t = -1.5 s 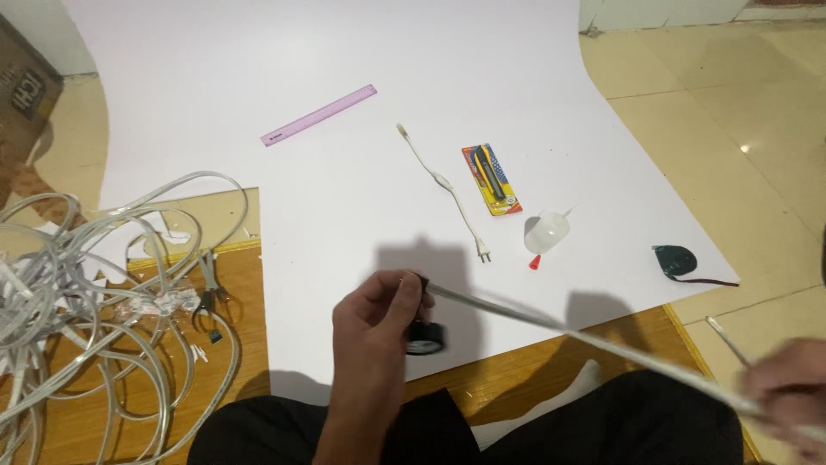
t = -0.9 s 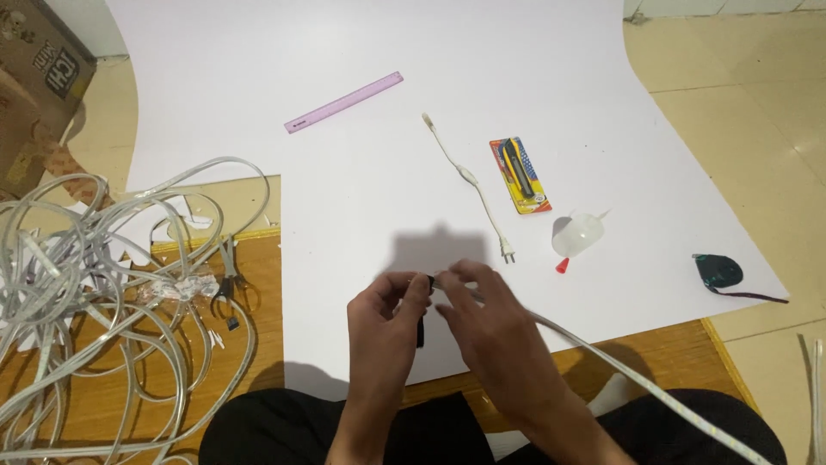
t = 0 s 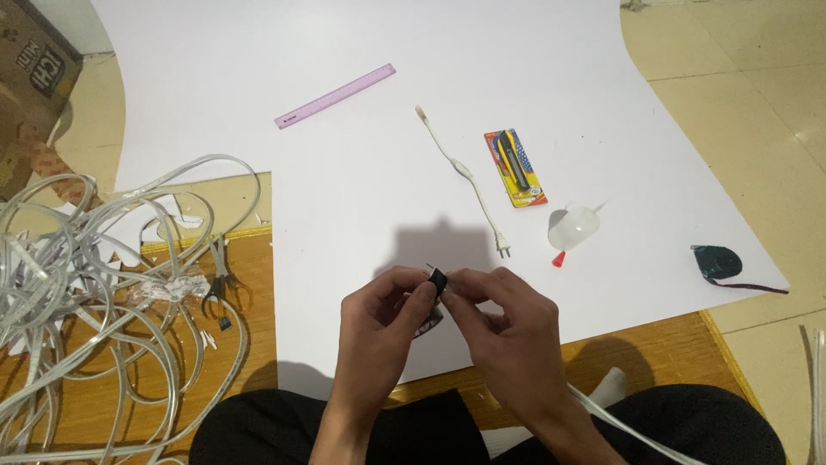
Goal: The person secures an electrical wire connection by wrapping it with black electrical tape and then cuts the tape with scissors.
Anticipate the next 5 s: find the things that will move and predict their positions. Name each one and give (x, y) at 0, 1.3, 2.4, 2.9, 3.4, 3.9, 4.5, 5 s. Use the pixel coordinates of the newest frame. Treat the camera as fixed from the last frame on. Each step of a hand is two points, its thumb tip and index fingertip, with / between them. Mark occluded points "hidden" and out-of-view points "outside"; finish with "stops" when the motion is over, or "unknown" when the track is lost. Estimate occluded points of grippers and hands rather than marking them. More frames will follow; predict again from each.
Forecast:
black electrical tape roll: (427, 322) (406, 313) (404, 316) (411, 318) (413, 318) (443, 304) (447, 295) (449, 349)
cut length of clear LED strip: (619, 425) (639, 439) (662, 456) (648, 429) (635, 403) (622, 378) (464, 324) (540, 380)
left hand: (435, 292)/(444, 293) (441, 296)/(447, 299) (443, 302)/(447, 311) (447, 306)/(453, 316) (452, 306)/(456, 312) (449, 324)/(457, 286) (451, 324)/(450, 322) (460, 347)/(463, 329)
right hand: (446, 301)/(441, 283) (454, 298)/(446, 294) (453, 305)/(443, 304) (459, 293)/(450, 315) (461, 296)/(457, 317) (461, 311)/(459, 335) (462, 330)/(462, 333) (466, 319)/(468, 315)

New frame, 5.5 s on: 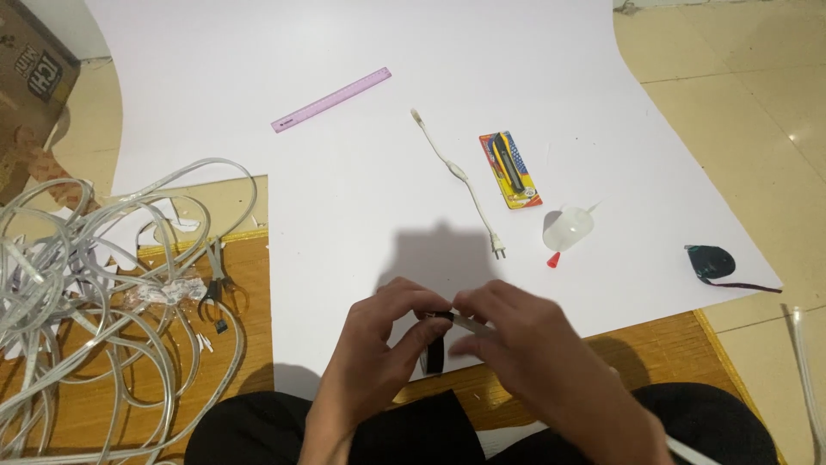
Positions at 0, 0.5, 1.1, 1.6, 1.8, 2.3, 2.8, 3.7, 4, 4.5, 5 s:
black electrical tape roll: (434, 354) hidden hidden hidden hidden hidden hidden (443, 346) (435, 328) stops
cut length of clear LED strip: (684, 451) (787, 347) (793, 366) (791, 365) (791, 365) (789, 363) (791, 365) (795, 368) (795, 367) (648, 446) (658, 453)
left hand: (448, 327)/(452, 318) (455, 322)/(455, 304) (456, 311)/(458, 322) (458, 316)/(459, 323) (457, 315)/(458, 325) (458, 316)/(459, 321) (456, 309)/(456, 317) (450, 320)/(445, 318) (435, 308)/(440, 310) (433, 300)/(439, 315) (443, 313)/(448, 303)
right hand: (459, 353)/(456, 338) (455, 326)/(445, 318) (472, 320)/(457, 322) (470, 321)/(457, 323) (470, 317)/(459, 322) (469, 321)/(455, 323) (458, 313)/(458, 323) (451, 334)/(452, 335) (450, 326)/(447, 302) (464, 337)/(443, 306) (457, 331)/(445, 303)

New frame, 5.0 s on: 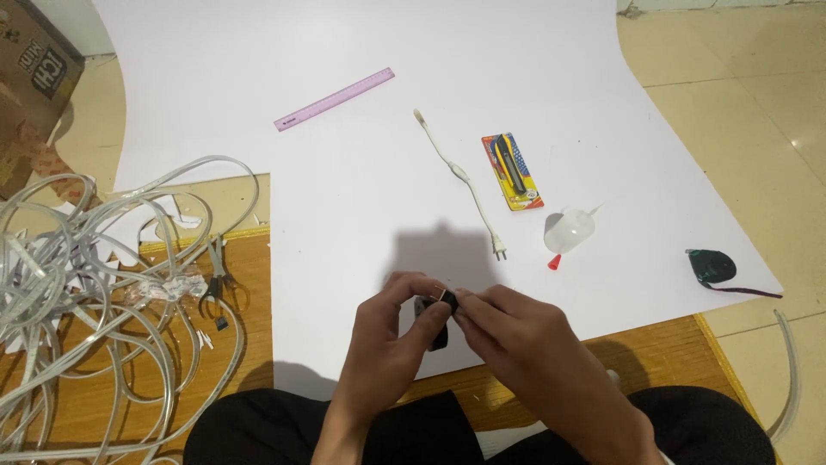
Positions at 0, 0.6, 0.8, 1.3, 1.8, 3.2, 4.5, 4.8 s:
black electrical tape roll: (434, 328) (438, 340) (414, 331) (426, 336) (438, 341) (423, 342) (415, 339) (417, 339)
cut length of clear LED strip: (662, 456) (667, 447) (664, 441) (680, 462) (770, 376) (552, 401) (649, 440) (649, 444)
left hand: (448, 314)/(453, 304) (452, 311)/(456, 303) (451, 306)/(461, 311) (456, 312)/(459, 320) (453, 309)/(458, 312) (459, 339)/(474, 330) (458, 324)/(465, 313) (463, 327)/(471, 312)
right hand: (462, 332)/(450, 304) (470, 322)/(455, 313) (473, 315)/(454, 303) (470, 321)/(454, 320) (470, 318)/(454, 314) (475, 341)/(466, 316) (470, 325)/(463, 309) (481, 323)/(468, 316)

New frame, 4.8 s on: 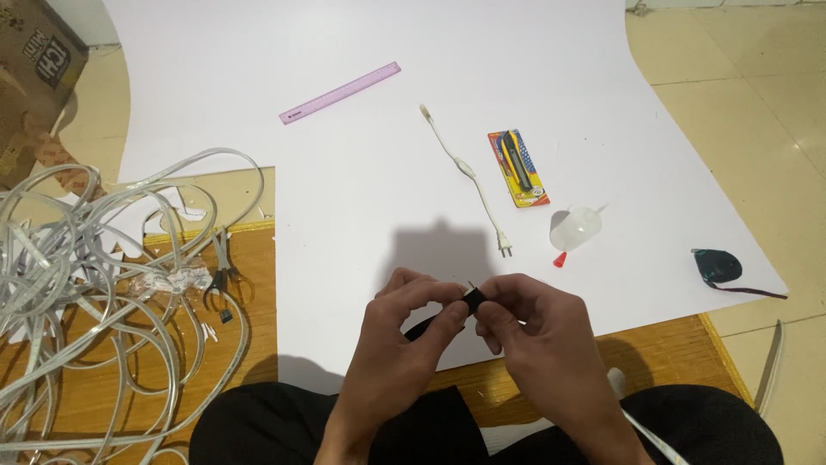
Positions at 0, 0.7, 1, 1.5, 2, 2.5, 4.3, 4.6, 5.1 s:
black electrical tape roll: (421, 329) (423, 327) (433, 322) (438, 319) (442, 316) (452, 301) (366, 312) (367, 313) (390, 316)
cut length of clear LED strip: (652, 437) (640, 415) (634, 413) (629, 403) (635, 422) (648, 422) (605, 311) (589, 332) (623, 342)
left hand: (467, 318)/(475, 303) (465, 312)/(468, 306) (471, 315)/(470, 309) (476, 320)/(465, 321) (472, 317)/(463, 315) (469, 305)/(467, 300) (351, 274)/(355, 283) (355, 272)/(358, 279) (399, 274)/(402, 275)
right hand: (484, 315)/(471, 308) (467, 302)/(466, 308) (477, 304)/(469, 315) (482, 315)/(474, 323) (466, 310)/(467, 321) (466, 301)/(463, 283) unknown

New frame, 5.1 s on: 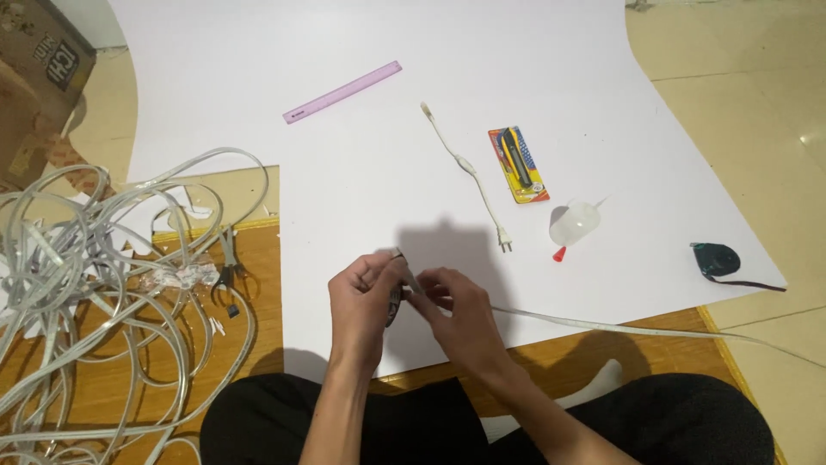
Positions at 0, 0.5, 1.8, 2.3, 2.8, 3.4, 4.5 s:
black electrical tape roll: (392, 305) (396, 300) (417, 300) (416, 303) (410, 297) (415, 299) (423, 298)
cut length of clear LED strip: (619, 328) (620, 360) (631, 365) (631, 363) (632, 364) (630, 355) (626, 349)
left hand: (401, 265)/(403, 265) (428, 292)/(429, 283) (449, 296)/(448, 301) (450, 297)/(448, 301) (438, 283)/(437, 286) (444, 285)/(449, 282) (453, 286)/(457, 283)
right hand: (409, 297)/(413, 280) (453, 310)/(447, 313) (469, 293)/(454, 299) (459, 292)/(459, 305) (449, 288)/(445, 278) (467, 286)/(451, 281) (472, 287)/(458, 284)

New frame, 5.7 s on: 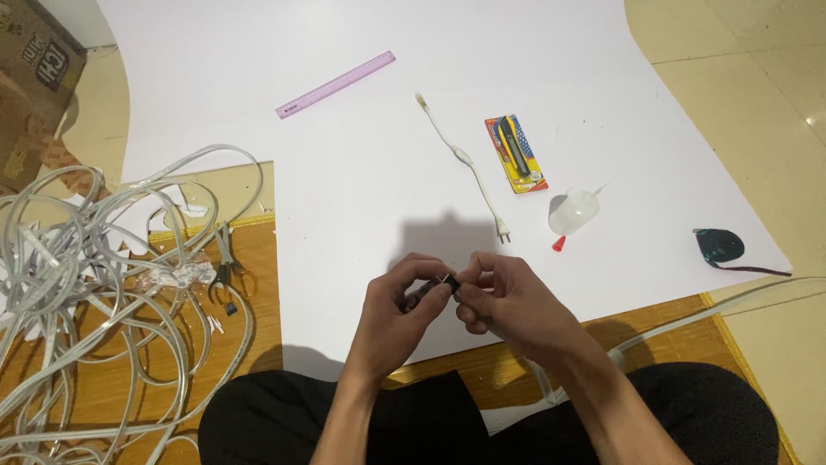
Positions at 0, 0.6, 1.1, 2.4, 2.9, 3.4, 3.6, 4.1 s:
black electrical tape roll: (416, 298) (423, 301) (419, 301) (323, 278) (342, 284) (372, 300) (363, 306) (374, 295)
cut length of clear LED strip: (629, 344) (629, 344) (632, 344) (564, 252) (575, 268) (591, 267) (580, 310) (583, 334)
left hand: (447, 289)/(452, 281) (459, 300)/(457, 294) (457, 300)/(453, 293) (304, 253)/(308, 252) (326, 258)/(332, 252) (359, 270)/(366, 282) (349, 277)/(355, 284) (370, 268)/(373, 275)
right hand: (462, 288)/(457, 287) (457, 299)/(466, 284) (454, 291)/(452, 284) (632, 277)/(633, 260) (795, 265)/(786, 256) (806, 247)/(800, 246) (730, 311)/(700, 310) (573, 286)/(556, 257)

